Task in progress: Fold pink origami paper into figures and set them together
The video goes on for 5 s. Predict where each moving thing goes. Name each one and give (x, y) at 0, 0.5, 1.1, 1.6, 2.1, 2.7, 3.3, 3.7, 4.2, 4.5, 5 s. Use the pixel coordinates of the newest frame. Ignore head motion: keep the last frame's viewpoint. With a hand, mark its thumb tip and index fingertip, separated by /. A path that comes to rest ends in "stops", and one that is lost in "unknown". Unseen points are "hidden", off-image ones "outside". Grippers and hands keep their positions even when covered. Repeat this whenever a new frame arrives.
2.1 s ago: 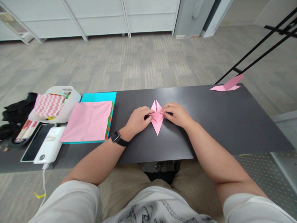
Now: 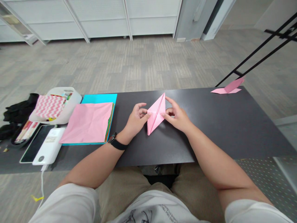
left hand: (151, 114)/(146, 106) (151, 116)/(149, 109) (152, 121)/(154, 123) (155, 123)/(156, 123) (155, 120)/(154, 121) (149, 121)/(156, 122) (150, 122)/(157, 124) (148, 124)/(151, 127) (155, 125)/(158, 123) (159, 133)/(162, 122) (159, 132)/(162, 124)
right hand: (163, 114)/(164, 97) (162, 119)/(156, 120) (161, 122)/(158, 123) (161, 121)/(159, 122) (162, 120)/(162, 121) (161, 119)/(161, 120) (163, 119)/(163, 119) (165, 119)/(165, 116) (165, 119)/(166, 117) (166, 119)/(166, 117) (169, 114)/(161, 112)

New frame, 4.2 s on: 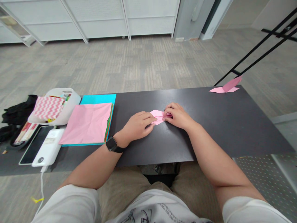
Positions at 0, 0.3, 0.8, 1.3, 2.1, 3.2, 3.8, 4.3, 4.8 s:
left hand: (154, 125)/(157, 122) (159, 132)/(161, 122) (158, 132)/(161, 123) (150, 122)/(154, 119) (150, 122)/(155, 116) (153, 119)/(157, 119) (151, 121)/(158, 122) (151, 122)/(158, 123) (157, 126)/(160, 121)
right hand: (164, 119)/(165, 117) (165, 118)/(165, 117) (168, 114)/(160, 112) (165, 120)/(158, 121) (160, 119)/(158, 121) (161, 118)/(159, 119) (160, 118)/(157, 112) (168, 116)/(164, 106) (161, 116)/(158, 113)

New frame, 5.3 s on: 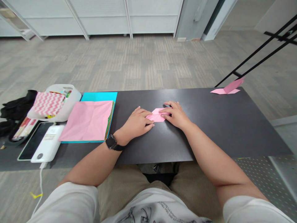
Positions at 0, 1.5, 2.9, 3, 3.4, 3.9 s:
left hand: (153, 125)/(154, 124) (155, 124)/(160, 114) (154, 120)/(156, 114) (157, 126)/(159, 121) (156, 124)/(158, 121) (154, 121)/(155, 121)
right hand: (162, 115)/(159, 113) (164, 112)/(162, 114) (166, 115)/(163, 108) (167, 114)/(163, 108) (163, 120)/(160, 118) (163, 120)/(161, 122)

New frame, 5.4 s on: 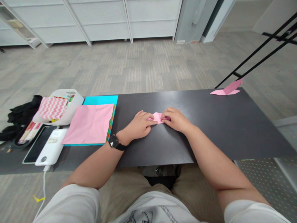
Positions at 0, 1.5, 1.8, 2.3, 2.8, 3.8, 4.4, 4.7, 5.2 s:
left hand: (149, 125)/(159, 125) (156, 130)/(160, 124) (157, 131)/(161, 124) (155, 129)/(157, 125) (154, 127)/(158, 120) (158, 132)/(162, 122) (154, 123)/(157, 118) (155, 123)/(157, 121) (157, 124)/(160, 121)
right hand: (163, 120)/(162, 120) (167, 121)/(166, 109) (164, 116)/(163, 107) (162, 121)/(158, 112) (163, 117)/(159, 115) (163, 116)/(159, 114) (165, 123)/(157, 122) (164, 123)/(159, 122) (160, 122)/(159, 123)

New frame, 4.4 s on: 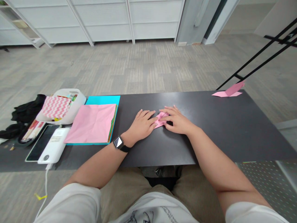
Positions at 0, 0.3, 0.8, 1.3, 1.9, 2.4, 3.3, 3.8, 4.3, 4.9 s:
left hand: (156, 124)/(159, 119) (157, 124)/(159, 122) (159, 125)/(162, 122) (157, 123)/(160, 122) (156, 123)/(162, 121) (155, 124)/(162, 125) (160, 130)/(164, 122) (160, 128)/(162, 124) (159, 128)/(157, 128) (160, 126)/(161, 122)
right hand: (166, 124)/(159, 123) (165, 124)/(161, 123) (162, 123)/(161, 124) (162, 122)/(162, 122) (162, 121)/(163, 122) (163, 122)/(162, 117) (164, 119)/(160, 116) (165, 119)/(160, 116) (165, 119)/(161, 116) (162, 120)/(158, 117)

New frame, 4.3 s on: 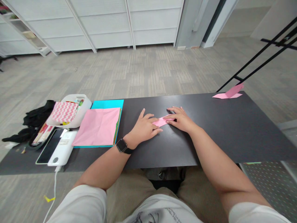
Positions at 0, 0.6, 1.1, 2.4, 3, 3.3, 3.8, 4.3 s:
pink diamond-folded origami paper: (161, 122) (162, 121) (162, 123) (161, 125) (161, 112) (165, 114) (164, 117) (165, 120)
left hand: (161, 130)/(160, 130) (162, 128)/(164, 124) (160, 125)/(161, 126) (159, 123)/(158, 124) (152, 116)/(153, 115) (157, 119)/(158, 119) (157, 120)/(158, 117) (158, 122)/(159, 121)
right hand: (167, 121)/(163, 118) (164, 122)/(160, 119) (164, 124)/(161, 122) (164, 122)/(164, 122) (165, 116)/(168, 107) (161, 120)/(160, 118) (165, 119)/(160, 118) (165, 120)/(161, 120)

